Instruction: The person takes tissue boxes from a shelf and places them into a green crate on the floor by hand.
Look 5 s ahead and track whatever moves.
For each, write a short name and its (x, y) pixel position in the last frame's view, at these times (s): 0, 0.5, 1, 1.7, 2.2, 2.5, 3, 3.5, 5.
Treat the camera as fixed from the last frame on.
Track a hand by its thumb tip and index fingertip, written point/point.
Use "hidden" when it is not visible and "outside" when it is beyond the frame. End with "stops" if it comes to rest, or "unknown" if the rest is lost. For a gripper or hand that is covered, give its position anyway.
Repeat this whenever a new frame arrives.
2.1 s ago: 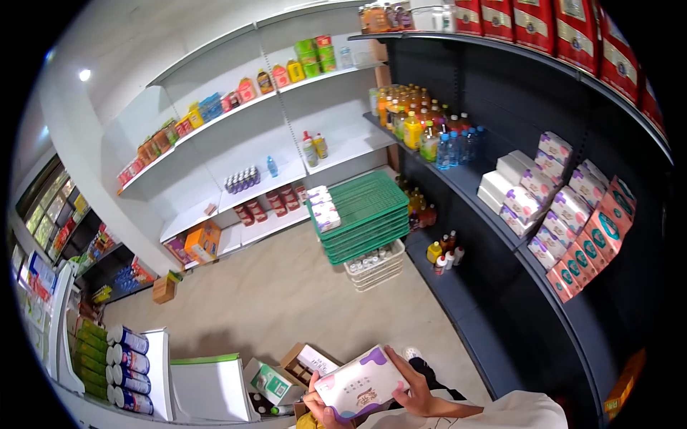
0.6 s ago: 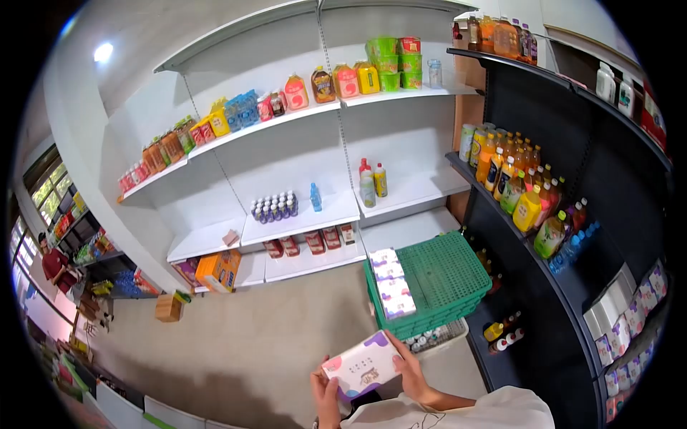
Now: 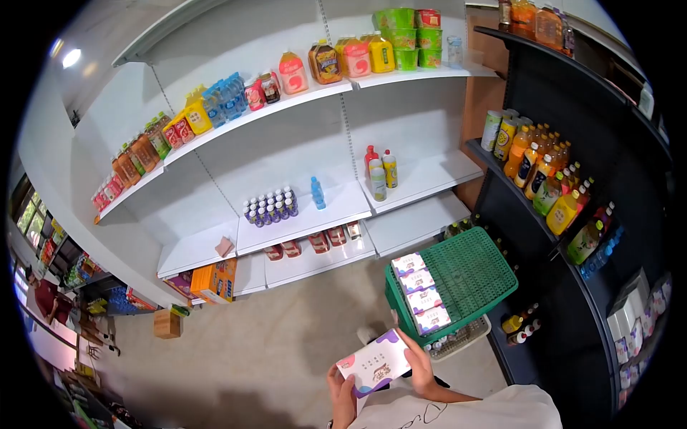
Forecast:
white and purple tissue pack: (375, 364) (325, 254) (388, 221) (441, 238) (435, 253) stops
left hand: (349, 378)/(340, 363) (303, 254)/(299, 248) (380, 193)/(375, 182) (438, 233)/(437, 237) (429, 248)/(429, 251) (420, 241)/(417, 246) (380, 271)/(378, 271) (390, 349)/(392, 351) (545, 422)/(544, 422)
right hand: (405, 353)/(398, 333) (344, 244)/(348, 226) (401, 223)/(409, 218) (436, 242)/(449, 242) (429, 256)/(435, 260) (408, 271)/(413, 278) (331, 360)/(332, 362) (353, 403)/(358, 407) unknown

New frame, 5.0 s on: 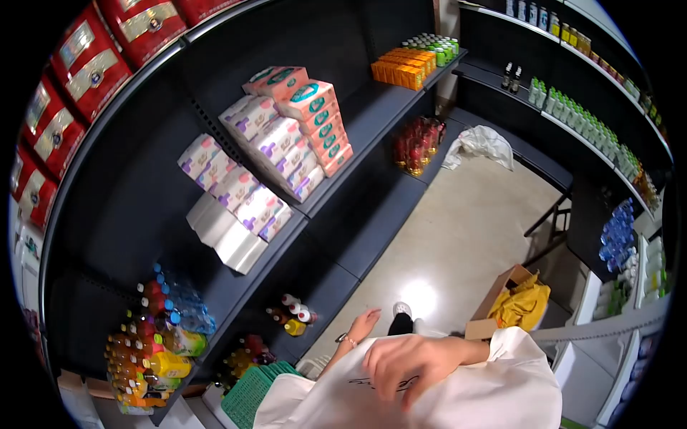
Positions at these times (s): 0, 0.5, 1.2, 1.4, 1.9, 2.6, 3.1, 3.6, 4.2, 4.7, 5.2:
white and purple tissue pack: (277, 139) (277, 139) (277, 139) (273, 167) (310, 197) (405, 185) (503, 205) (498, 254) (435, 292) (394, 394) (339, 424)
left hand: (378, 316)/(379, 310) (326, 196)/(324, 189) (264, 146)/(258, 151) (263, 142)/(256, 150) (322, 171)/(311, 181) (433, 150)/(419, 173) (531, 183)/(528, 209) (529, 236)/(526, 264) (458, 288)/(451, 315) (411, 411)/(403, 426) outside
right hand: (402, 405)/(393, 397) (382, 202)/(379, 201) (306, 133)/(298, 134) (306, 132)/(296, 136) (345, 133)/(333, 151) (400, 137)/(383, 152) (504, 166)/(488, 187) (498, 224)/(482, 249) (426, 271)/(408, 288) (384, 391)/(359, 396) (322, 424)/(313, 417)

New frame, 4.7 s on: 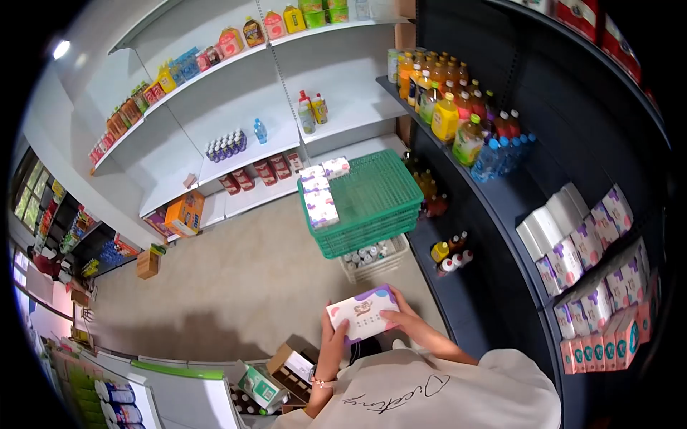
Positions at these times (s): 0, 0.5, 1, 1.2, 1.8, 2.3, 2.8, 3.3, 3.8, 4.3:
white and purple tissue pack: (364, 313) (355, 242) (360, 172) (352, 174) (340, 178) stops
left hand: (346, 321)/(331, 303) (338, 246)/(329, 239) (347, 180)/(344, 180) (344, 181)/(345, 183) (341, 201)/(335, 201) (343, 244)/(342, 248) (346, 190)/(355, 194) (432, 201)/(439, 203) (575, 282)/(580, 277) (602, 292)/(597, 284)
right hand: (383, 312)/(385, 287) (371, 239)/(378, 234) (374, 167)/(376, 173) (360, 168)/(364, 174) (348, 175)/(350, 176) (356, 184)/(363, 185) (387, 255)/(388, 259) (377, 215)/(382, 201) (490, 280)/(497, 266) (594, 331)/(591, 325)

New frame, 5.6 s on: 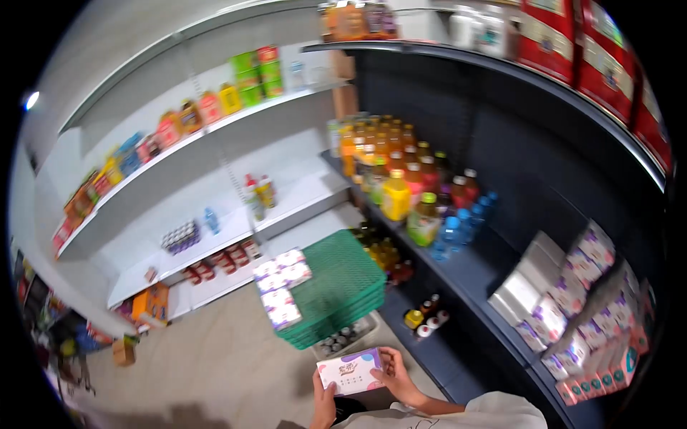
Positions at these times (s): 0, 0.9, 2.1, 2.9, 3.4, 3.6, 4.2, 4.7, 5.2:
white and purple tissue pack: (351, 372) (194, 363) (137, 299) (117, 287) (110, 265) (113, 263) (109, 281) (110, 299) (117, 314)
left hand: (335, 384)/(323, 365) (184, 374)/(179, 369) (142, 393)/(140, 387) (105, 284)/(105, 280) (104, 264)/(108, 262) (107, 260)/(112, 258) (107, 271)/(114, 271) (107, 287)/(116, 289) (114, 304)/(122, 305)
right hand: (371, 372)/(380, 349) (191, 352)/(194, 338) (133, 288)/(143, 288) (114, 278)/(122, 278) (110, 259)/(117, 258) (112, 257)/(119, 257) (106, 285)/(112, 285) (102, 303)/(111, 308) (109, 318)/(118, 324)

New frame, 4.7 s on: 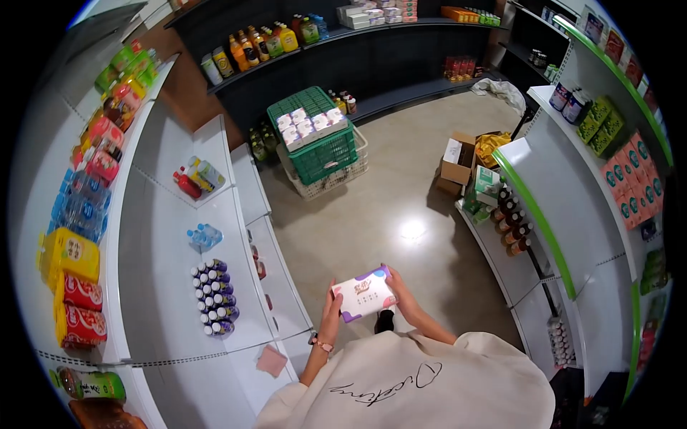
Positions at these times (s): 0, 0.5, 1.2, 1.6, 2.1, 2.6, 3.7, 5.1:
white and purple tissue pack: (364, 294) (389, 244) (337, 120) (334, 128) (315, 100) (314, 109) stops
left hand: (339, 295)/(334, 282) (374, 235)/(367, 228) (322, 114)/(316, 116) (323, 127)/(319, 130) (308, 98)/(306, 102) (312, 106)/(309, 109) (318, 159)/(317, 164) (374, 107)/(372, 111)
right hand: (389, 279)/(383, 268) (410, 223)/(406, 218) (341, 108)/(339, 115) (334, 112)/(335, 121) (315, 86)/(320, 93) (312, 100)/(315, 103) (356, 126)/(360, 129) (436, 128)/(435, 131)

